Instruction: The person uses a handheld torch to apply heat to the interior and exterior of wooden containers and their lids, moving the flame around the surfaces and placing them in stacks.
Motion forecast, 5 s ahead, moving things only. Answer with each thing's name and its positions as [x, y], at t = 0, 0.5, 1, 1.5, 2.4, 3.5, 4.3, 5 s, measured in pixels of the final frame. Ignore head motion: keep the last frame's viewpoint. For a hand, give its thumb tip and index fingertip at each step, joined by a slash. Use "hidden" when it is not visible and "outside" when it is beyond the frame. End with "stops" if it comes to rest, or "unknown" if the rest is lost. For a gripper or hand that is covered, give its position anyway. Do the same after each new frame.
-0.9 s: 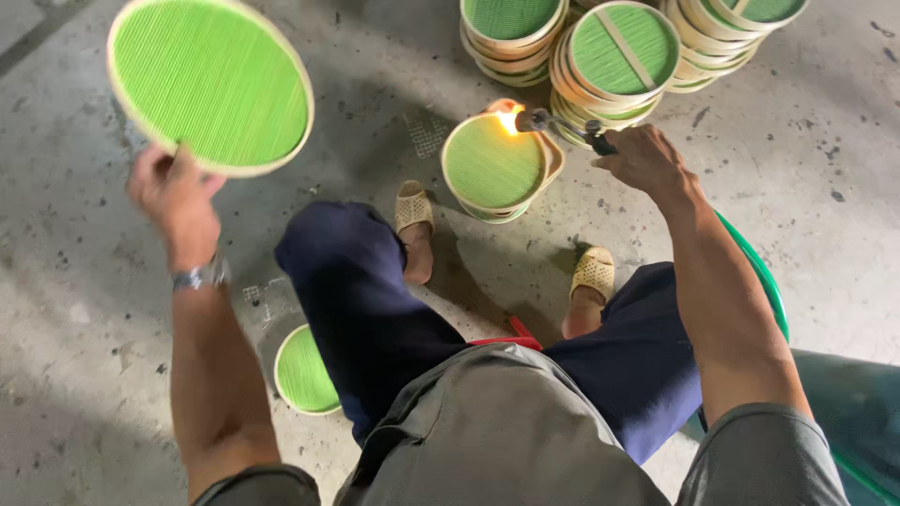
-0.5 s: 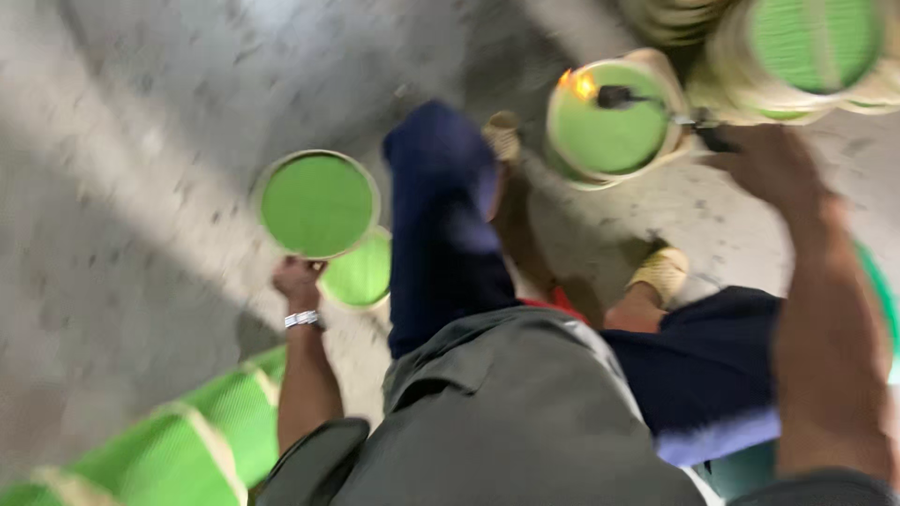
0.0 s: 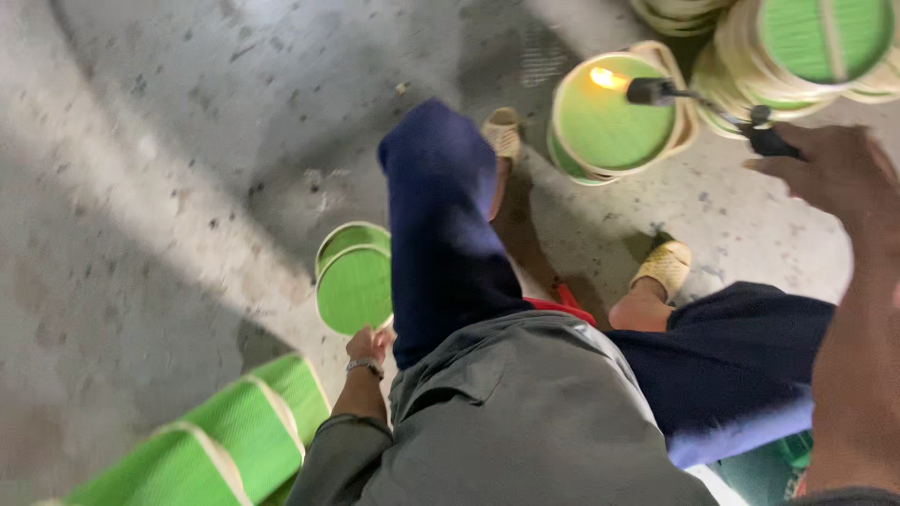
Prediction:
handheld gas torch: [710, 107] [754, 139] [660, 75] [693, 169] [771, 168] [770, 157] [774, 144] [779, 151]
round green woven lid with wooden rim: [356, 290] [363, 261] stops
left hand: [373, 315]/[367, 313] [332, 192]/[295, 189] [432, 59]/[390, 13] [535, 50]/[514, 19] [571, 135]/[555, 134] [557, 95]/[557, 90] [551, 134]/[543, 123] [548, 118]/[553, 101]
right hand: [756, 163]/[780, 153] [774, 195]/[794, 186] [692, 125]/[710, 118] [732, 217]/[744, 194] [794, 219]/[799, 217] [804, 205]/[797, 205] [805, 191]/[799, 193] [809, 201]/[800, 205]

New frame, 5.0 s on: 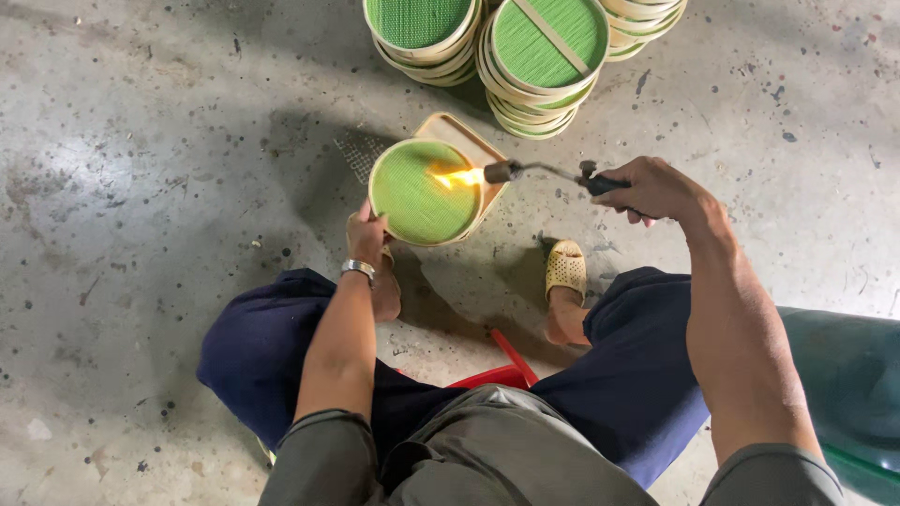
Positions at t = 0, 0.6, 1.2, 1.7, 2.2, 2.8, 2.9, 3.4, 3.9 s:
handheld gas torch: [554, 171] [520, 151] [571, 168] [534, 156] [436, 153] [424, 226] [441, 234] [488, 157] [477, 125]
round green woven lid with wooden rim: [425, 191] [416, 192] [416, 174] [413, 193] stops
left hand: [382, 214]/[379, 197] [377, 211]/[372, 197] [423, 210]/[425, 203] [419, 224]/[409, 207] [255, 204]/[235, 192] [266, 188]/[247, 181] [263, 190]/[247, 181] [366, 218]/[359, 221] [399, 217]/[396, 218]
right hand: [598, 201]/[597, 202] [566, 185]/[561, 177] [636, 211]/[632, 180] [575, 191]/[585, 178] [481, 179]/[486, 155] [479, 242]/[473, 213] [496, 250]/[486, 219] [530, 190]/[538, 171] [527, 175]/[533, 138]

